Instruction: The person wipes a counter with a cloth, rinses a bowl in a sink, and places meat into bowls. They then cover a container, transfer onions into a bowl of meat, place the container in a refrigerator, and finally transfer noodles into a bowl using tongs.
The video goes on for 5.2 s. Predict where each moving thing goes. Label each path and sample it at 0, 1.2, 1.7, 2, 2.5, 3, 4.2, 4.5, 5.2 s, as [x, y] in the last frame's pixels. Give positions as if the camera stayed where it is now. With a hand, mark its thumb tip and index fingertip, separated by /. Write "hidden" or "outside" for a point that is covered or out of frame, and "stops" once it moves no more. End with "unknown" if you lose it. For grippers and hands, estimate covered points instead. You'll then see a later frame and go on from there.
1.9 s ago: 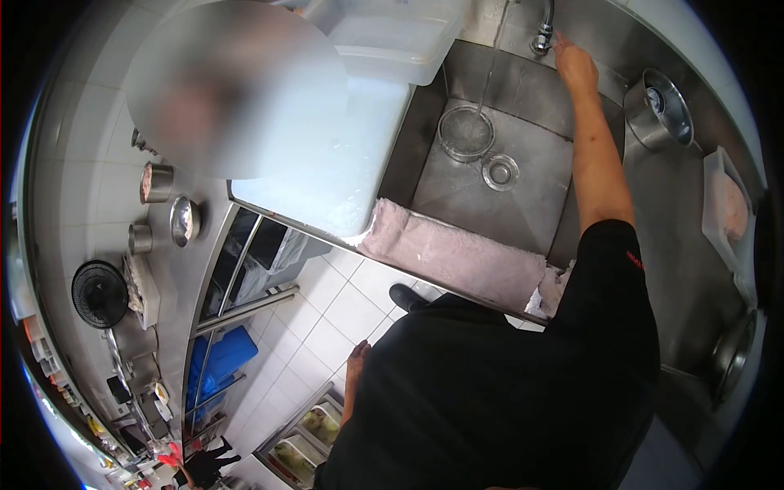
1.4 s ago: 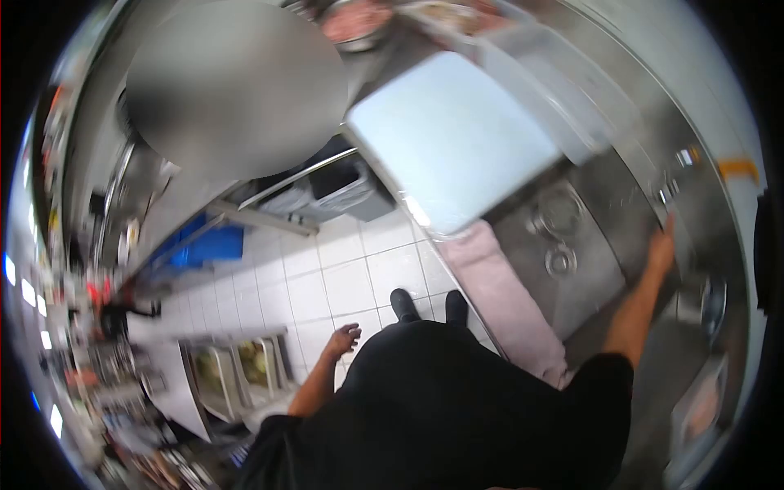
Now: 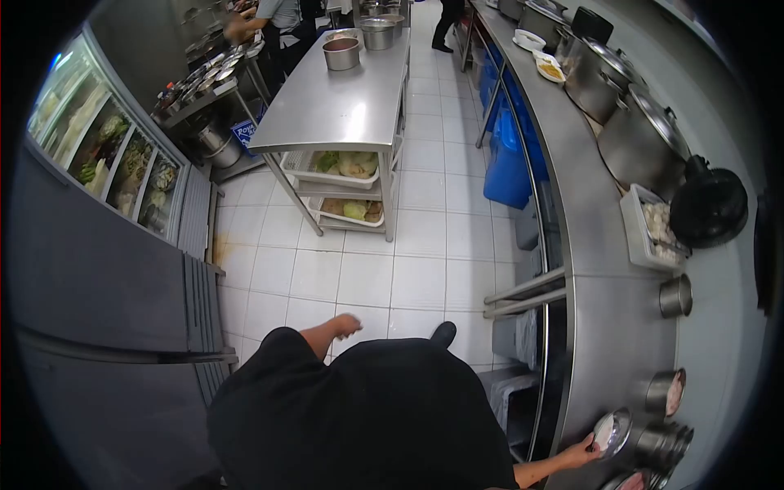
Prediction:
steel bowl of white meat pieces: [611, 434] [336, 68] [336, 68] [336, 68] [336, 68] [336, 68] [336, 68] [336, 68] [338, 74]
nearly empty steel mixing bowl: [379, 23] [379, 23] [379, 23] [379, 23] [377, 23] [344, 10] [371, 27] stops
steel bowl of pink meat strips: hidden [343, 37] [343, 37] [343, 37] [343, 37] [343, 37] [337, 41] [348, 30] [357, 23]
left hand: [363, 328]/[357, 332] [364, 108]/[358, 109] [431, 61]/[430, 63] [441, 50]/[440, 51] [369, 25]/[357, 29] [337, 16]/[328, 17] [329, 45]/[329, 50] [340, 33]/[338, 36] [325, 87]/[313, 96]
right hand: [594, 433]/[596, 443] [432, 122]/[430, 117] [492, 106]/[491, 109] [485, 80]/[484, 83] [463, 66]/[464, 70] [437, 53]/[437, 56] [403, 31]/[392, 25] [405, 27]/[399, 17] [406, 30]/[404, 22]

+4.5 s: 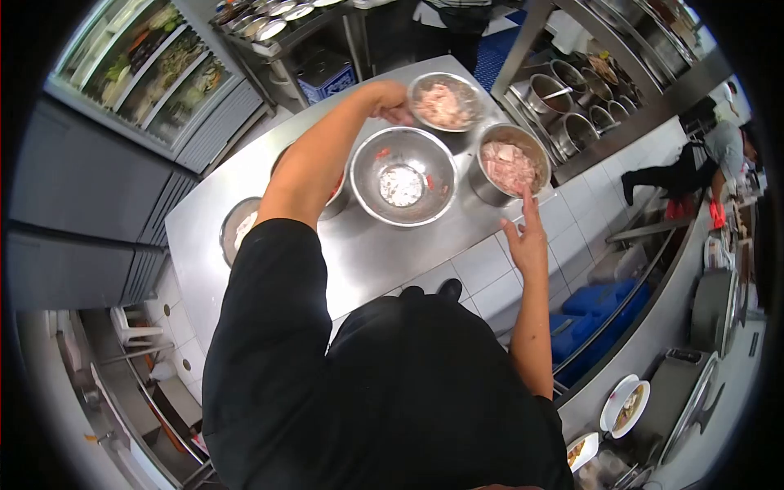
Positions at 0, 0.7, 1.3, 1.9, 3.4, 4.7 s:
steel bowl of white meat pieces: [240, 229] [253, 237] [327, 74] [569, 245] [676, 204] [643, 53]
steel bowl of pink meat strips: [443, 103] [476, 100] stops
left hand: [407, 103]/[412, 99] [230, 240]/[225, 228] [288, 80]/[281, 63] [557, 177]/[595, 163] [676, 170]/[677, 160] [649, 70]/[645, 67]
right hand: [505, 222]/[530, 186] [514, 220]/[540, 194] [504, 300]/[515, 285] [541, 308]/[594, 280] [677, 217]/[678, 221] [644, 66]/[641, 58]

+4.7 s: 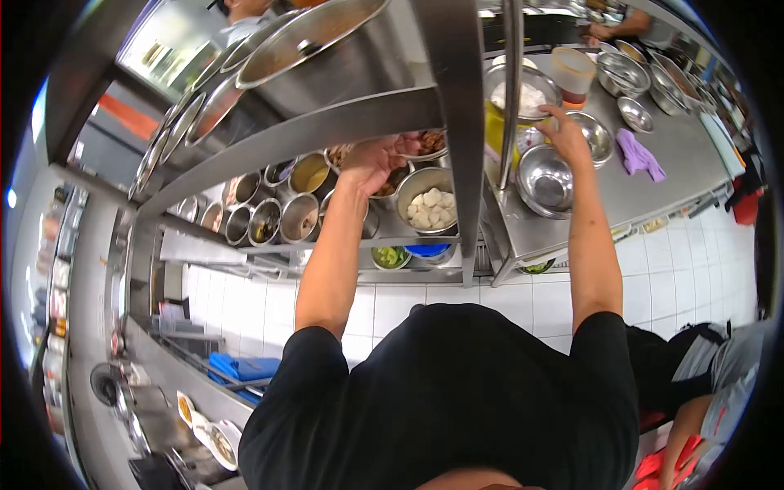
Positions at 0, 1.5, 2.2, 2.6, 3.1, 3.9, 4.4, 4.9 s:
steel bowl of white meat pieces: [522, 93] [520, 94] [609, 202] [366, 266] [214, 276] [211, 167] [212, 185] [212, 185]
left hand: [392, 131]/[404, 127] [486, 464]/[522, 446] [255, 468]/[295, 481] [216, 306]/[209, 287] [186, 302]/[181, 288] [195, 176]/[193, 166] [155, 191]/[159, 183] [189, 307]/[198, 305]
right hand: [537, 126]/[542, 109] [547, 126]/[556, 95] [625, 251]/[636, 238] [332, 320]/[344, 291] [232, 311]/[218, 284] [215, 278]/[228, 265] [290, 317]/[309, 319] [382, 349]/[391, 348]

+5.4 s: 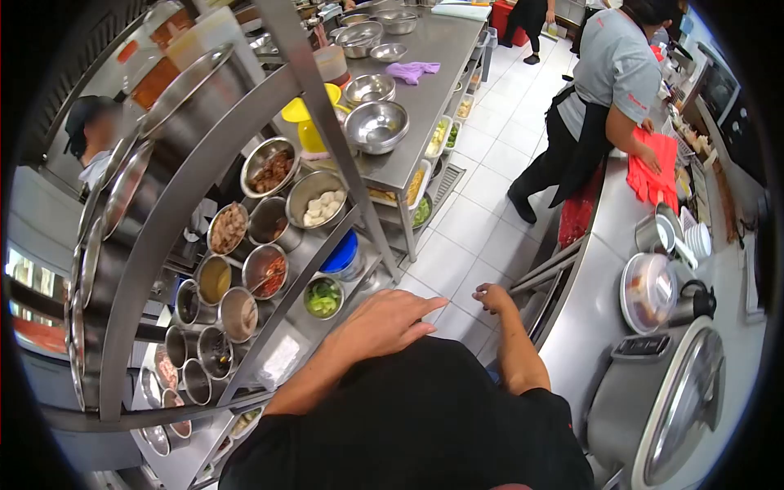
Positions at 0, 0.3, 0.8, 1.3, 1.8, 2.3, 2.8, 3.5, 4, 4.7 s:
purple cloth: [413, 71] [413, 71] [413, 71] [413, 71] [409, 66] [433, 42] stops
plastic container of red sauce: [331, 64] [331, 64] [331, 64] [331, 64] [330, 64] [359, 62] [369, 51] [384, 53] [400, 58] [406, 67]
orange lid: [338, 87] [338, 87] [338, 87] [338, 87] [338, 87] [338, 87] [338, 87] [431, 76] [391, 38] [395, 58]
left hand: [431, 329]/[443, 300] [452, 236]/[457, 215] [503, 122]/[506, 117] [435, 46]/[421, 44] [320, 61]/[313, 73] [349, 60]/[343, 65] [360, 45]/[348, 51] [376, 45]/[364, 51] [389, 46]/[382, 62] [384, 52]/[381, 64]
right hand: [472, 295]/[477, 290] [493, 281]/[494, 276] [517, 232]/[517, 232] [490, 115]/[488, 113] [420, 74]/[411, 70] [441, 44]/[438, 42] [414, 64]/[405, 64] [434, 50]/[429, 51] [411, 18]/[403, 13] [421, 46]/[403, 43]

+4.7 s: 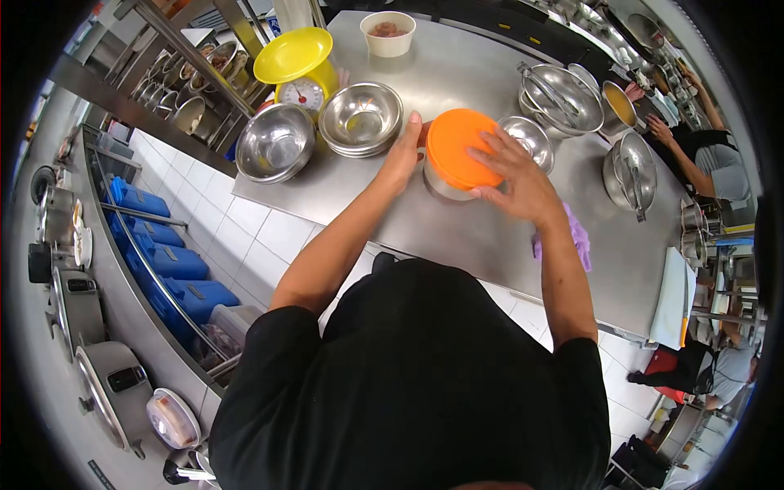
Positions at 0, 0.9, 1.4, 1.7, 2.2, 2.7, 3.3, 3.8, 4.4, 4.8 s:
plastic container of red sauce: [453, 174] [461, 167] [465, 167] [467, 159] [458, 163] stops
white paper bowl of meat: [388, 33] [388, 33] [388, 33] [388, 33] [389, 31] [427, 53] [537, 187] stops
small steel bowl of onion rings: [528, 143] [528, 143] [528, 143] [528, 143] [520, 148] [551, 194] [588, 166] [585, 161] [572, 160] [574, 174]
metal tongs: [635, 186] [635, 186] [635, 186] [635, 186] [635, 186] [635, 186] [635, 186] [635, 186] [665, 179] [612, 175]
left hand: [416, 113]/[437, 125] [418, 114]/[448, 119] [425, 114]/[455, 127] [421, 119]/[446, 124] [389, 35]/[377, 21] [434, 56]/[413, 62] [530, 130]/[505, 130] [583, 127]/[580, 125] [569, 152]/[565, 138] [572, 168]/[569, 144]
right hand: [475, 193]/[470, 151] [478, 191]/[481, 136] [482, 196]/[470, 138] [448, 178]/[478, 125] [543, 159]/[555, 158] [574, 210]/[577, 206] [614, 178]/[620, 160] [630, 167]/[630, 160] [668, 201]/[673, 177] [635, 198]/[634, 179]

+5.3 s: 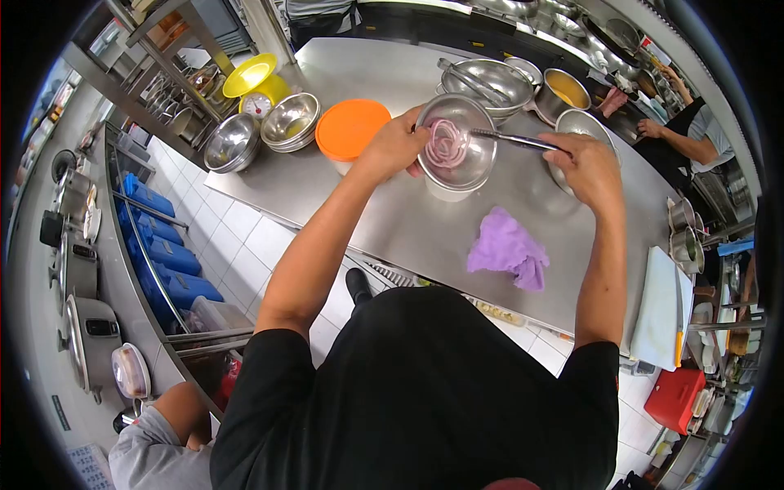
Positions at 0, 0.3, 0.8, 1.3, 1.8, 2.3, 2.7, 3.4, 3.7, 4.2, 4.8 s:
small steel bowl of onion rings: [456, 142] [443, 129] [410, 97] [443, 121] [415, 96] [447, 122] [433, 115] [417, 89] [421, 93] [450, 122] [433, 107]
metal tongs: [517, 140] [520, 129] [499, 162] [491, 134] [501, 160] [487, 124] [490, 125] [492, 161] [484, 142] [488, 135] [509, 145]
left hand: [426, 133]/[435, 116] [419, 120]/[421, 110] [386, 94]/[385, 83] [416, 118]/[416, 96] [393, 95]/[387, 73] [418, 108]/[425, 91] [407, 103]/[413, 84] [394, 82]/[394, 63] [396, 85]/[396, 64] [425, 107]/[431, 86] [410, 96]/[415, 73]
right hand: [549, 157]/[545, 139] [561, 150]/[556, 131] [527, 169]/[525, 157] [524, 149]/[523, 132] [530, 170]/[527, 159] [518, 139]/[517, 120] [517, 142]/[517, 125] [519, 170]/[517, 160] [509, 153]/[507, 140] [517, 147]/[517, 132] [532, 159]/[531, 144]

